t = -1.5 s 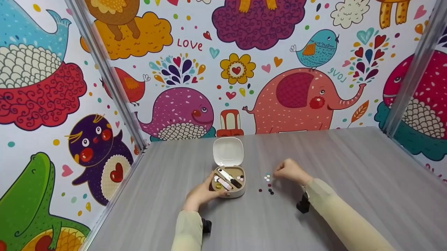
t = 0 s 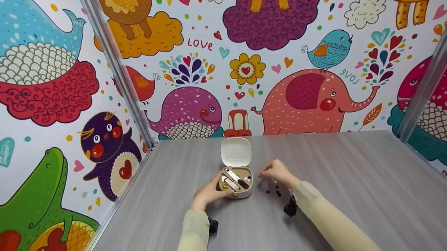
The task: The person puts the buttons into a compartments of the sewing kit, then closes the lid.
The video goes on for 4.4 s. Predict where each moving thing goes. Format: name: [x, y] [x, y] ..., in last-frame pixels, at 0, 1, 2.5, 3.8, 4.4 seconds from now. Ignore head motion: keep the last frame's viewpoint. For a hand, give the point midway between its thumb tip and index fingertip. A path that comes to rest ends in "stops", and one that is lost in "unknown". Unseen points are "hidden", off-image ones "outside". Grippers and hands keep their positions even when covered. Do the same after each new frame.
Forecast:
small brownish button: [260, 176] [248, 176] [244, 174] hidden hidden
right hand: [260, 179] [249, 179] [243, 179] [278, 175] [275, 181]

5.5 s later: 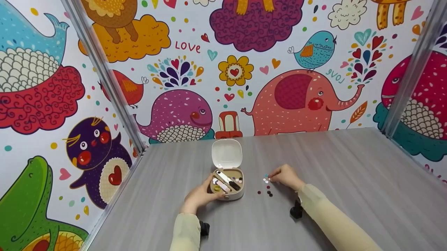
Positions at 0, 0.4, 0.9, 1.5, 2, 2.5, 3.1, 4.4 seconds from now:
cream button: [269, 179] [269, 179] [271, 179] [272, 177] [273, 174] [273, 174] [269, 174] [248, 172]
right hand: [270, 182] [271, 183] [273, 184] [272, 181] [275, 178] [274, 177] [271, 177] [248, 176]

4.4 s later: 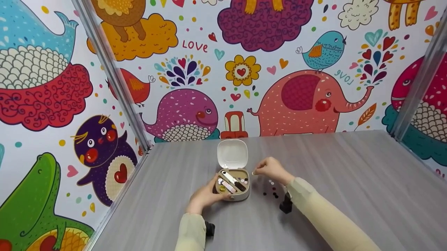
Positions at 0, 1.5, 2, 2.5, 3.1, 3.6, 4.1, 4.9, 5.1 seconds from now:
cream button: [254, 173] [243, 176] stops
right hand: [254, 177] [244, 180] [243, 180] [243, 180] [259, 175] [273, 183] [269, 184] stops

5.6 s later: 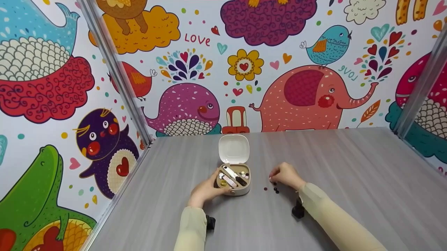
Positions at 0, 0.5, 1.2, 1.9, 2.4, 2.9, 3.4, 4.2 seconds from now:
pale white button: [270, 178] [272, 179] [273, 170] [266, 168] [261, 168] [252, 169] [247, 170] [246, 171]
right hand: [270, 182] [272, 182] [274, 173] [268, 173] [261, 172] [251, 172] [247, 174] [247, 174]

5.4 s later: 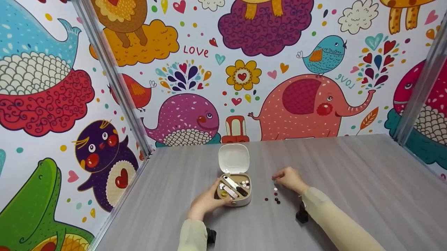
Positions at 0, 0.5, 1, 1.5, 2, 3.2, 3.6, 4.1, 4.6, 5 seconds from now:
light blue button: [274, 183] [274, 183] [274, 183] [274, 185] [274, 179] [267, 176] [262, 176] [252, 176] [247, 177] [246, 178]
right hand: [274, 184] [273, 185] [274, 187] [276, 187] [275, 184] [270, 179] [262, 179] [252, 179] [246, 182] [245, 182]

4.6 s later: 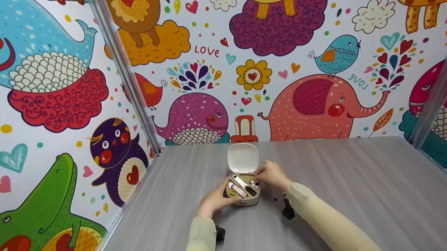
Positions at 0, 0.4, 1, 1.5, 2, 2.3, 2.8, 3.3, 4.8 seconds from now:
white button: [285, 190] [285, 190] [285, 190] [285, 190] [285, 190] [285, 190] [286, 191] [287, 189] [284, 174]
right hand: [255, 182] [254, 182] [254, 182] [269, 181] [285, 191] [285, 194] [287, 194] [287, 194] [287, 178]

